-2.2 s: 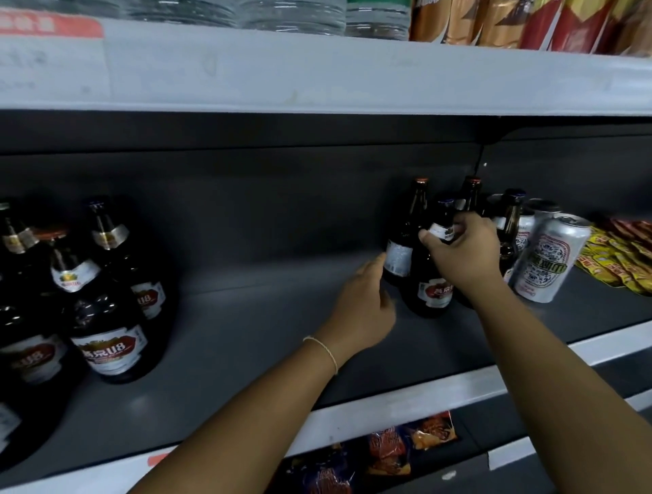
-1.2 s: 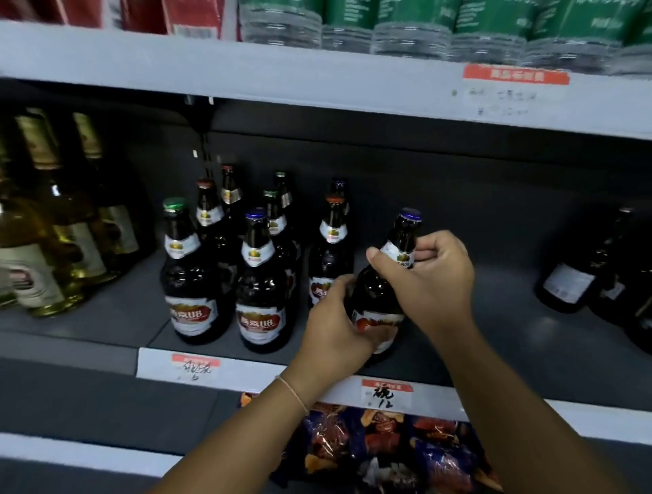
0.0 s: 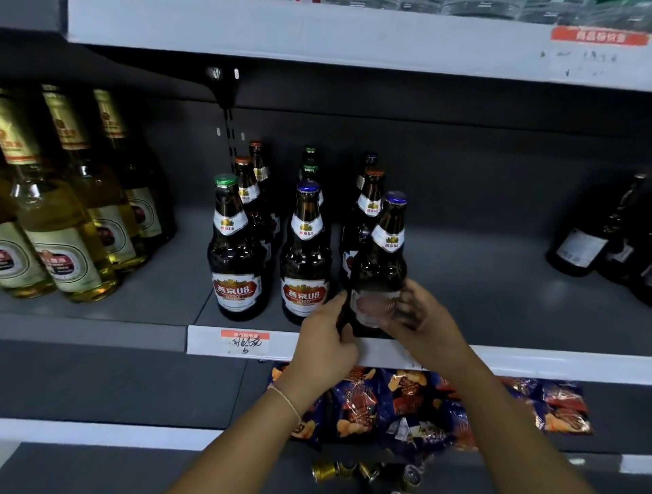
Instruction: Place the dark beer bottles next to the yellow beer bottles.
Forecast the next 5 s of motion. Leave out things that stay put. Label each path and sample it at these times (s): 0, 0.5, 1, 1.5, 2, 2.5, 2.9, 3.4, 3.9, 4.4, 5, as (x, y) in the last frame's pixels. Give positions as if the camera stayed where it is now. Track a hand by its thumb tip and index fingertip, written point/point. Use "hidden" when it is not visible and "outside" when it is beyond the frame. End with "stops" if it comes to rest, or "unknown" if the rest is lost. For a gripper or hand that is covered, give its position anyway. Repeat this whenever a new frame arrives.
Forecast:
dark beer bottle with orange cap: (594, 229) (594, 229) (594, 229) (594, 229) (594, 229) (595, 230) (582, 229) (537, 241) (456, 227) (425, 223) (414, 218)
left hand: (346, 328)/(350, 292) (345, 330)/(342, 290) (344, 328)/(345, 287) (350, 330)/(353, 297) (492, 273)/(491, 240) (572, 256)/(567, 228) (568, 247)/(558, 221) (539, 256)/(524, 238) (482, 258)/(427, 221) (434, 254)/(412, 237) (422, 254)/(405, 233)
right hand: (381, 323)/(385, 279) (372, 323)/(382, 281) (370, 324)/(379, 286) (382, 313)/(389, 282) (525, 267)/(523, 258) (613, 222)/(625, 214) (596, 208)/(599, 204) (543, 202)/(566, 207) (452, 194)/(474, 190) (433, 201)/(438, 201) (421, 254)/(423, 236)

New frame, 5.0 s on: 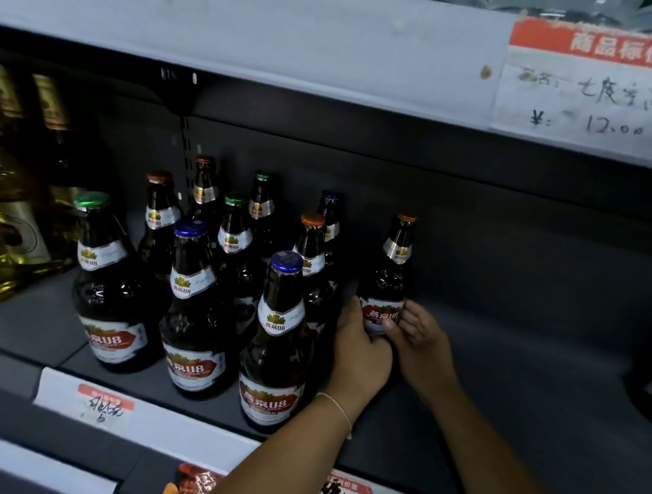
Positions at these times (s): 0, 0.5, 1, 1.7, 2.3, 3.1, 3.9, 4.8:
dark beer bottle with blue cap: outside outside outside outside outside outside (411, 337) (385, 326)
left hand: (379, 330)/(368, 297) (376, 336)/(368, 294) (378, 336)/(356, 294) (431, 341)/(413, 299) outside outside (420, 421)/(409, 344) (357, 427)/(360, 349)
right hand: (385, 326)/(396, 303) (379, 333)/(391, 298) (385, 338)/(393, 294) (472, 320)/(474, 291) outside outside (440, 334)/(441, 287) (411, 375)/(393, 363)

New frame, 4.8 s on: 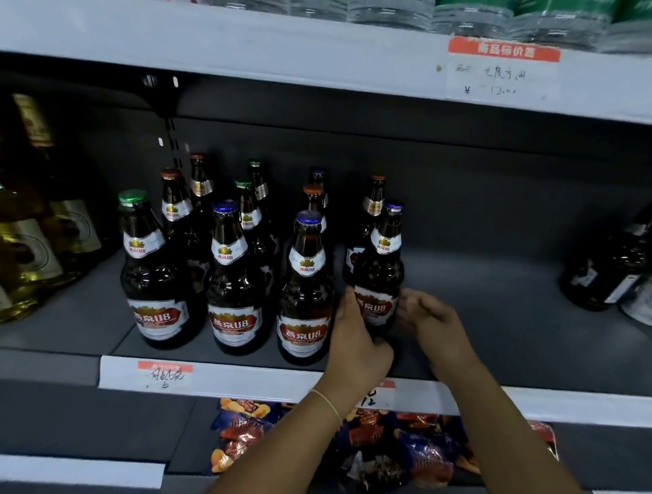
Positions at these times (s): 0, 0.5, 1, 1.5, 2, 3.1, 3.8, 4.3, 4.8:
dark beer bottle with blue cap: (378, 273) (372, 265) stops
dark beer bottle with red cap: (609, 265) (609, 265) (609, 265) (609, 265) (609, 265) (615, 261) (542, 276) (445, 292) (391, 295)
left hand: (375, 340)/(365, 288) (375, 343)/(355, 281) (372, 342)/(352, 277) (373, 341)/(349, 281) (446, 325)/(426, 273) (593, 271)/(584, 244) (548, 311)/(510, 262) (468, 338)/(441, 281) (427, 339)/(373, 284)
right hand: (407, 299)/(392, 293) (374, 319)/(380, 278) (372, 320)/(385, 277) (373, 319)/(384, 278) (456, 288)/(453, 267) (635, 240)/(642, 229) (565, 258)/(572, 239) (478, 266)/(463, 226) (413, 281)/(405, 241)

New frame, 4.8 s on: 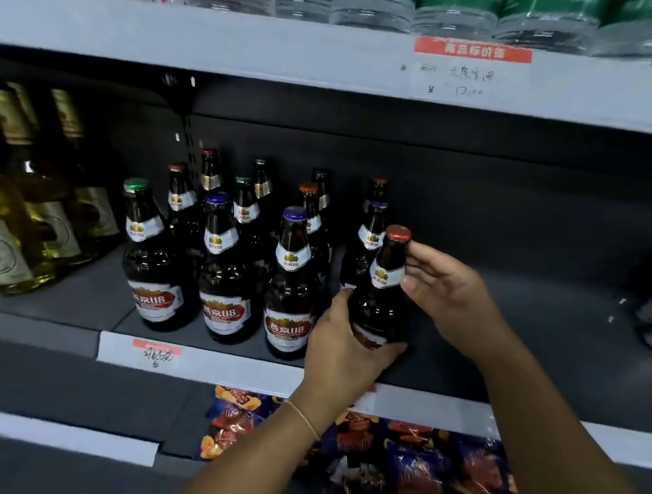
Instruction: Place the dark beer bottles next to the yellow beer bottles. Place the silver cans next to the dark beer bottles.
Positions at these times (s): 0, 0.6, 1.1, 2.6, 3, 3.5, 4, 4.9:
dark beer bottle with red cap: (380, 298) (373, 304) (369, 303) (358, 307) stops
silver beer can: outside outside outside outside outside outside outside (453, 260)
left hand: (408, 345)/(361, 285) (349, 375)/(346, 307) (334, 375)/(333, 320) (593, 309)/(585, 280) outside outside (625, 313)/(605, 278) (458, 286)/(445, 269)
right hand: (398, 285)/(392, 244) (381, 353)/(388, 317) (361, 367)/(381, 309) (605, 335)/(604, 307) outside outside outside (444, 244)/(459, 207)

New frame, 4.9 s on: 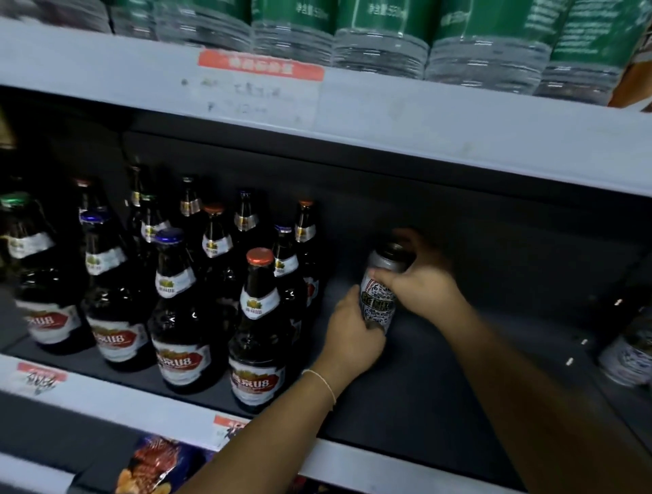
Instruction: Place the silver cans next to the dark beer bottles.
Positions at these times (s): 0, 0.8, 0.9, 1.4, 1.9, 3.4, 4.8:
silver beer can: (381, 290) (358, 283) (358, 283) (359, 283) (362, 266) stops
silver beer can: hidden hidden hidden hidden hidden outside (363, 313)
left hand: (379, 319)/(374, 299) (355, 324)/(347, 291) (356, 327)/(346, 289) (363, 332)/(342, 295) (373, 318)/(370, 288) (632, 375)/(632, 356) (342, 361)/(342, 314)
right hand: (369, 272)/(390, 233) (342, 260)/(368, 231) (342, 260)/(368, 233) (345, 263)/(371, 235) (394, 269)/(417, 249) outside (341, 309)/(385, 286)

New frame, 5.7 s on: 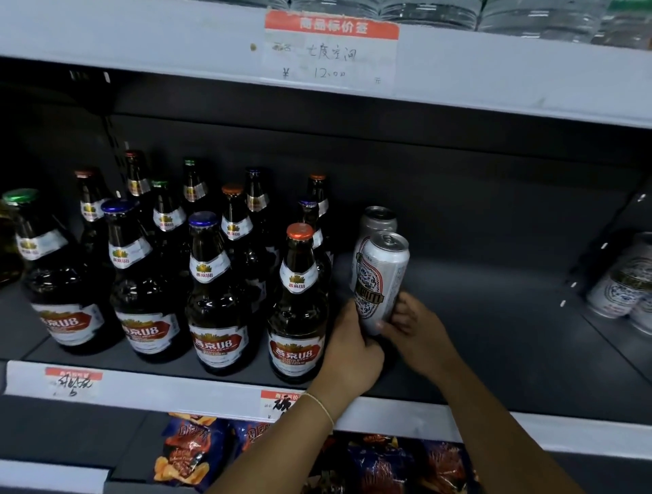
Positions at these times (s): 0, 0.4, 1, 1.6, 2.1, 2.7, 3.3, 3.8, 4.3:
silver beer can: outside outside outside outside outside outside outside (559, 294) (444, 299)
left hand: (369, 340)/(375, 299) (368, 340)/(375, 298) (367, 342)/(373, 300) (402, 339)/(404, 298) (604, 285)/(601, 257) outside outside/(645, 286) (528, 295)/(520, 276) (427, 321)/(424, 297)
right hand: (376, 329)/(378, 301) (375, 325)/(379, 294) (374, 324)/(376, 292) (408, 313)/(417, 286) (613, 289)/(621, 269) outside outside (563, 300)/(591, 272) (443, 316)/(458, 280)

